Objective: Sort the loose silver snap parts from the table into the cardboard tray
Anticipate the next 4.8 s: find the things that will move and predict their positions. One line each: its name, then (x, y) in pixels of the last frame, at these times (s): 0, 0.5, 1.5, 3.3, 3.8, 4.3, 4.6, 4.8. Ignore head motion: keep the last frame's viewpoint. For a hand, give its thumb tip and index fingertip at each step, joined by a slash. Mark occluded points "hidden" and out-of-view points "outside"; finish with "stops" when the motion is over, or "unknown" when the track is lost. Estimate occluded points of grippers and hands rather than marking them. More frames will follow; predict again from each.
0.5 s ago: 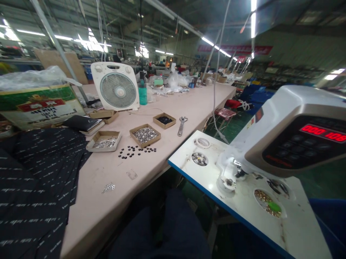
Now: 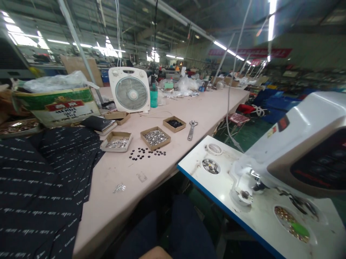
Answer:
clear plastic bag of silver snap parts: hidden (130, 199) (81, 156) (102, 137) (109, 146) (110, 141) (112, 141) (116, 140)

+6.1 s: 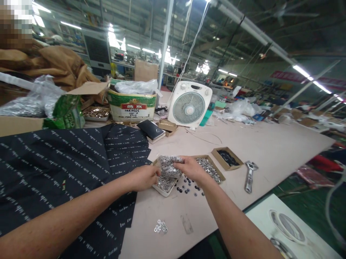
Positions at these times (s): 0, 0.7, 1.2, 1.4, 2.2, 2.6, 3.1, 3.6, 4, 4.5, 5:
clear plastic bag of silver snap parts: (168, 167) (166, 166) (167, 166) (164, 165) (164, 167) (161, 167) (163, 168) (163, 163) (168, 167) (165, 166) (168, 164)
left hand: (155, 177)/(159, 177) (163, 169)/(162, 166) (163, 167)/(162, 167) (161, 169)/(164, 163) (159, 166)/(156, 171) (160, 165)/(156, 170) (162, 169)/(159, 171) (163, 167)/(158, 167) (167, 173)/(162, 168) (163, 167)/(161, 168) (162, 165)/(161, 165)
right hand: (173, 165)/(172, 167) (167, 166)/(167, 160) (170, 169)/(170, 164) (169, 167)/(167, 164) (163, 176)/(171, 158) (164, 176)/(166, 160) (170, 173)/(165, 160) (170, 168)/(164, 159) (170, 165)/(169, 158) (167, 165)/(162, 158) (168, 163)/(168, 160)

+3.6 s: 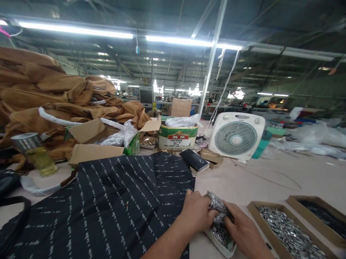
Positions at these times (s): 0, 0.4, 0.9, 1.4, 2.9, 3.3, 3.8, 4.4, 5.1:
clear plastic bag of silver snap parts: (217, 206) (225, 213) (222, 211) (225, 209) (217, 215) (215, 212) (217, 215) stops
left hand: (219, 212)/(210, 210) (227, 222)/(218, 213) (219, 211)/(216, 213) (217, 208)/(216, 208) (212, 211)/(209, 216) (211, 209)/(208, 214) (211, 205)/(207, 212) (212, 211)/(207, 219) (211, 208)/(207, 213)
right hand: (227, 215)/(216, 200) (228, 211)/(223, 200) (225, 210)/(216, 200) (224, 207)/(223, 203) (220, 216)/(222, 219) (221, 211)/(221, 214) (218, 208)/(220, 218) (217, 214)/(219, 215) (227, 217)/(225, 217)

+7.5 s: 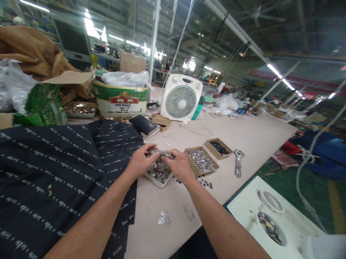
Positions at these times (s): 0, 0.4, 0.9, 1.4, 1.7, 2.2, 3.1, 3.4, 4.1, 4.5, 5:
left hand: (157, 153)/(157, 147) (152, 158)/(158, 151) (151, 154)/(154, 147) (151, 151)/(155, 147) (151, 150)/(150, 143) (153, 148)/(150, 145) (152, 150)/(153, 151) (151, 150)/(152, 151) (150, 150)/(151, 151) (150, 150)/(151, 150) (154, 151)/(151, 147)
right hand: (162, 157)/(163, 158) (162, 155)/(165, 157) (162, 153)/(164, 155) (165, 147)/(167, 154) (168, 146)/(169, 154) (171, 145)/(171, 149) (168, 148)/(169, 149) (167, 161)/(167, 160) (171, 159)/(170, 163) (172, 154)/(171, 158) (172, 151)/(171, 156)

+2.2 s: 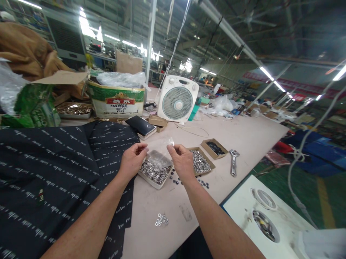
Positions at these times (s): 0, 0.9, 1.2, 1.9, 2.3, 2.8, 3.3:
left hand: (149, 149)/(147, 146) (149, 151)/(150, 152) (148, 151)/(149, 152) (147, 151)/(148, 152) (147, 151)/(148, 151) (151, 152)/(148, 149) (152, 156)/(152, 152)
right hand: (168, 146)/(168, 150) (165, 149)/(166, 150) (164, 162)/(164, 161) (168, 160)/(167, 164) (169, 155)/(168, 159) (169, 152)/(168, 157) (171, 149)/(171, 155)

